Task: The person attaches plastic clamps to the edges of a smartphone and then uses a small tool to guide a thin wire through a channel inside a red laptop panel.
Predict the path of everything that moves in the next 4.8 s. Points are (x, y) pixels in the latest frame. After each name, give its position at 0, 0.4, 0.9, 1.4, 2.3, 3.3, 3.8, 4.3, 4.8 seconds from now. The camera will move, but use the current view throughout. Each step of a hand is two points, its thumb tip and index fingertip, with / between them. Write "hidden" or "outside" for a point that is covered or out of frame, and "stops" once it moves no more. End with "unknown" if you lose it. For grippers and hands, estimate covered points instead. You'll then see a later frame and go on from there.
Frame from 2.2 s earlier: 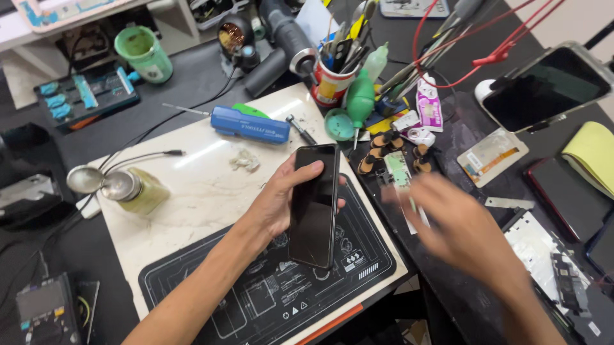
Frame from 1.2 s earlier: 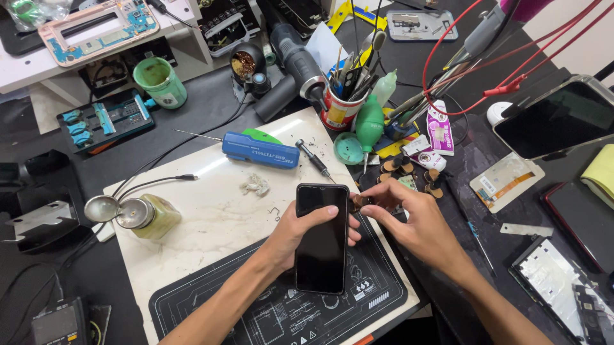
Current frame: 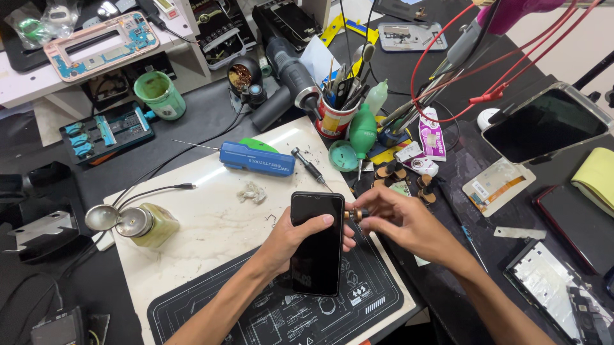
black smartphone: (317, 243) (319, 243) (329, 232) (341, 257) (343, 252) (313, 238) (318, 227) stops
tan plastic screw clamp: (357, 214) (347, 213) (351, 217) (358, 224) (356, 223) (325, 190) (324, 177) (331, 179) (339, 183)
tan plastic screw clamp: (380, 184) (380, 184) (380, 184) (380, 184) (380, 184) (380, 184) (380, 189) (358, 216) (347, 223)
left hand: (331, 215)/(350, 205) (333, 214)/(346, 207) (349, 236)/(345, 199) (346, 246)/(346, 208) (340, 247)/(348, 203) (321, 202)/(330, 196) (316, 199)/(324, 196) (326, 210)/(328, 205) (330, 214)/(333, 206)
right hand: (363, 225)/(355, 205) (360, 225)/(355, 202) (364, 235)/(368, 214) (375, 242)/(377, 237) (375, 226)/(373, 238) (401, 188)/(404, 185) (384, 196)/(385, 182) (367, 227)/(362, 205) (359, 232)/(353, 213)

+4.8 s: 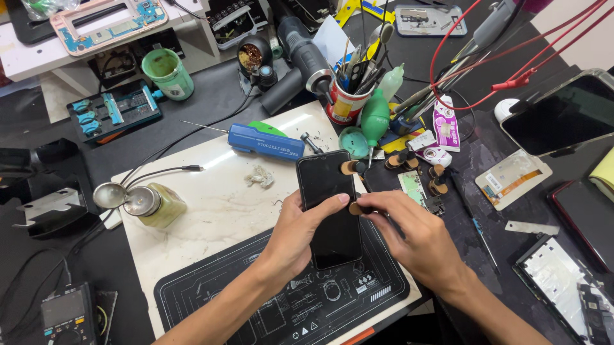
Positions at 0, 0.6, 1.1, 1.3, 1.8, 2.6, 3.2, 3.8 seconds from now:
black smartphone: (329, 210) (353, 238) (347, 237) (346, 239) (320, 203) (334, 183) (312, 165) (324, 171)
tan plastic screw clamp: (352, 167) (376, 204) (370, 206) (367, 207) (325, 156) (347, 136) (333, 122) (358, 131)
tan plastic screw clamp: (359, 208) (378, 225) (363, 209) (357, 203) (343, 188) (358, 171) (349, 166) (364, 174)
tan plastic screw clamp: (411, 160) (411, 160) (411, 160) (411, 160) (411, 160) (414, 157) (370, 189) (372, 199)
left hand: (342, 198)/(345, 190) (354, 231)/(358, 203) (358, 230)/(354, 210) (358, 231)/(355, 210) (330, 187)/(334, 177) (349, 202)/(343, 173) (342, 199)/(331, 171) (348, 206)/(339, 175)
right hand: (371, 217)/(365, 198) (379, 214)/(372, 218) (377, 221)/(375, 210) (374, 216)/(367, 215) (433, 163)/(431, 156) (423, 161)/(423, 150) (378, 201)/(388, 192) (376, 211)/(388, 195)

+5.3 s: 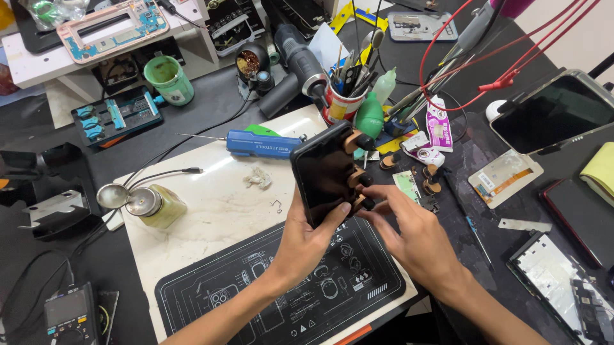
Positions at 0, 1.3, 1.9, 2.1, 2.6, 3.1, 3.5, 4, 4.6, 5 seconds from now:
black smartphone: (326, 175) (343, 189) (334, 190) (331, 187) (365, 201) (346, 230) (347, 241) (343, 245) stops
tan plastic screw clamp: (358, 142) (374, 158) (366, 159) (365, 155) (412, 197) (339, 268) (340, 285) (335, 292) stops
tan plastic screw clamp: (359, 178) (370, 189) (364, 185) (362, 182) (370, 209) (322, 242) (322, 253) (321, 261) stops
tan plastic screw clamp: (389, 161) (389, 161) (389, 161) (389, 161) (392, 158) (392, 166) (377, 196) (358, 208) stops
left hand: (346, 206)/(336, 175) (352, 217)/(343, 185) (349, 216)/(341, 194) (349, 211)/(340, 191) (344, 220)/(340, 203) (340, 219)/(342, 201) (345, 221)/(345, 205) (346, 228)/(350, 200) (346, 229)/(350, 209) (348, 229)/(352, 213)
right hand: (367, 218)/(371, 189) (364, 216)/(374, 214) (368, 205)/(370, 220) (367, 201)/(371, 221) (399, 167)/(398, 151) (404, 176)/(405, 160) (390, 211)/(387, 186) (373, 220)/(363, 197) stops

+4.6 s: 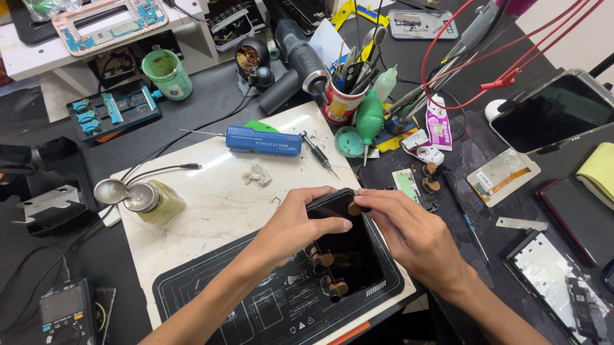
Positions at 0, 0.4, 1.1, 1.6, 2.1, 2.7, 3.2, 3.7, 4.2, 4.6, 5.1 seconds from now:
black smartphone: (345, 243) (346, 244) (349, 235) (346, 230) (346, 193) (338, 204) (338, 211) (338, 206) (340, 203) (340, 205) (336, 207)
tan plastic screw clamp: (337, 288) (340, 289) (342, 279) (342, 274) (334, 244) (327, 251) (317, 256) (325, 256) (335, 255) (334, 254) (329, 255)
tan plastic screw clamp: (323, 261) (325, 261) (326, 257) (327, 253) (327, 199) (314, 213) (311, 214) (314, 217) hidden hidden hidden
tan plastic screw clamp: hidden hidden hidden hidden (320, 159) (305, 176) (306, 174) (303, 178) (304, 185) (309, 190) (308, 194)
tan plastic screw clamp: (358, 207) (358, 209) (366, 211) (353, 195) (369, 149) (353, 161) (356, 165) (353, 163) (354, 163) (361, 168) (358, 171)
tan plastic screw clamp: (432, 184) (432, 184) (432, 184) (432, 184) (432, 184) (435, 181) (433, 180) (432, 175) (380, 187) (377, 194) (371, 195)
left hand: (348, 225)/(352, 206) (350, 226)/(353, 209) (356, 226)/(352, 202) (343, 218)/(346, 198) (324, 174)/(340, 178) (337, 199)/(354, 187) (341, 201)/(358, 193) (344, 202)/(354, 191) (346, 207)/(346, 196) (348, 210)/(351, 202) (345, 210)/(347, 202)
right hand: (372, 217)/(363, 196) (371, 219)/(366, 198) (367, 223)/(386, 219) (362, 223)/(374, 210) (364, 209)/(344, 189) (450, 183)/(433, 171) (439, 184)/(431, 174) (437, 179)/(433, 167) (386, 199)/(391, 183) (379, 205)/(387, 188) (379, 206)/(393, 193)

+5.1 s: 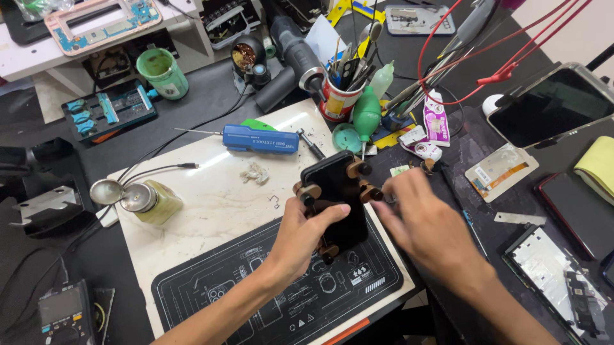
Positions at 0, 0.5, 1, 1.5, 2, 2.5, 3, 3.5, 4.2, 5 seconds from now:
black smartphone: (336, 205) (335, 203) (337, 207) (336, 205) (340, 199) (347, 234) (328, 191) (331, 184) (327, 175) (332, 178)
tan plastic screw clamp: (329, 253) (331, 254) (331, 257) (330, 256) (328, 249) (327, 242) (326, 236) (323, 228) (319, 223) (323, 230)
tan plastic screw clamp: (308, 193) (305, 189) (308, 193) (306, 191) (313, 209) (328, 264) (289, 164) (295, 156) (291, 145) (299, 147)
tan plastic screw clamp: (358, 169) (355, 165) (359, 169) (358, 168) (365, 176) (369, 202) (330, 144) (337, 138) (336, 128) (349, 131)
tan plastic screw clamp: (370, 193) (370, 196) (366, 203) (364, 201) (370, 202) (359, 188) (348, 174) (355, 167) (354, 161) (361, 169)
tan plastic screw clamp: (428, 165) (428, 165) (428, 165) (428, 165) (428, 165) (428, 165) (428, 165) (428, 165) (415, 170) (369, 211)
left hand: (344, 208)/(346, 200) (343, 209)/(347, 206) (346, 212)/(349, 208) (345, 210)/(347, 203) (351, 215)/(355, 207) (361, 230)/(359, 214) (326, 182)/(326, 171) (352, 209)/(357, 193) (350, 204)/(356, 175) (352, 215)/(357, 182)
right hand: (379, 204)/(393, 191) (379, 210)/(376, 186) (376, 214)/(372, 192) (377, 214)/(374, 191) (373, 207)/(383, 200) (386, 201)/(397, 233) (358, 215)/(353, 209) (367, 211)/(361, 200) (424, 180)/(422, 165) (383, 221)/(372, 204)

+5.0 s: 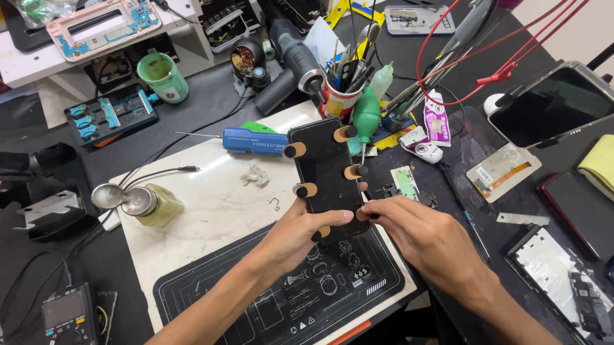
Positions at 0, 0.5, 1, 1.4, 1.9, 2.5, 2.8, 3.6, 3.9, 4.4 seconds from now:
black smartphone: (328, 180) (325, 175) (323, 179) (336, 173) (466, 293) outside outside outside outside outside
tan plastic screw clamp: (306, 191) (310, 205) (314, 224) (312, 212) hidden hidden hidden hidden hidden hidden
tan plastic screw clamp: (295, 150) (297, 168) (300, 200) (299, 179) hidden hidden hidden hidden hidden hidden
tan plastic screw clamp: (344, 133) (346, 137) (349, 151) (355, 146) hidden hidden hidden hidden hidden hidden
tan plastic screw clamp: (366, 214) (365, 206) (359, 203) hidden hidden hidden hidden hidden hidden hidden
left hand: (349, 218)/(354, 184) (351, 213)/(352, 192) (350, 214)/(354, 206) (352, 220)/(353, 207) (404, 309)/(406, 284) (577, 290)/(545, 309) outside/(609, 293) (593, 316)/(550, 303) (514, 284)/(518, 279) outside/(435, 270)
right hand: (380, 224)/(369, 206) (367, 211)/(380, 208) (363, 208)/(376, 208) (375, 209)/(387, 216) (466, 309)/(442, 274) outside outside outside outside (446, 324)/(442, 283)

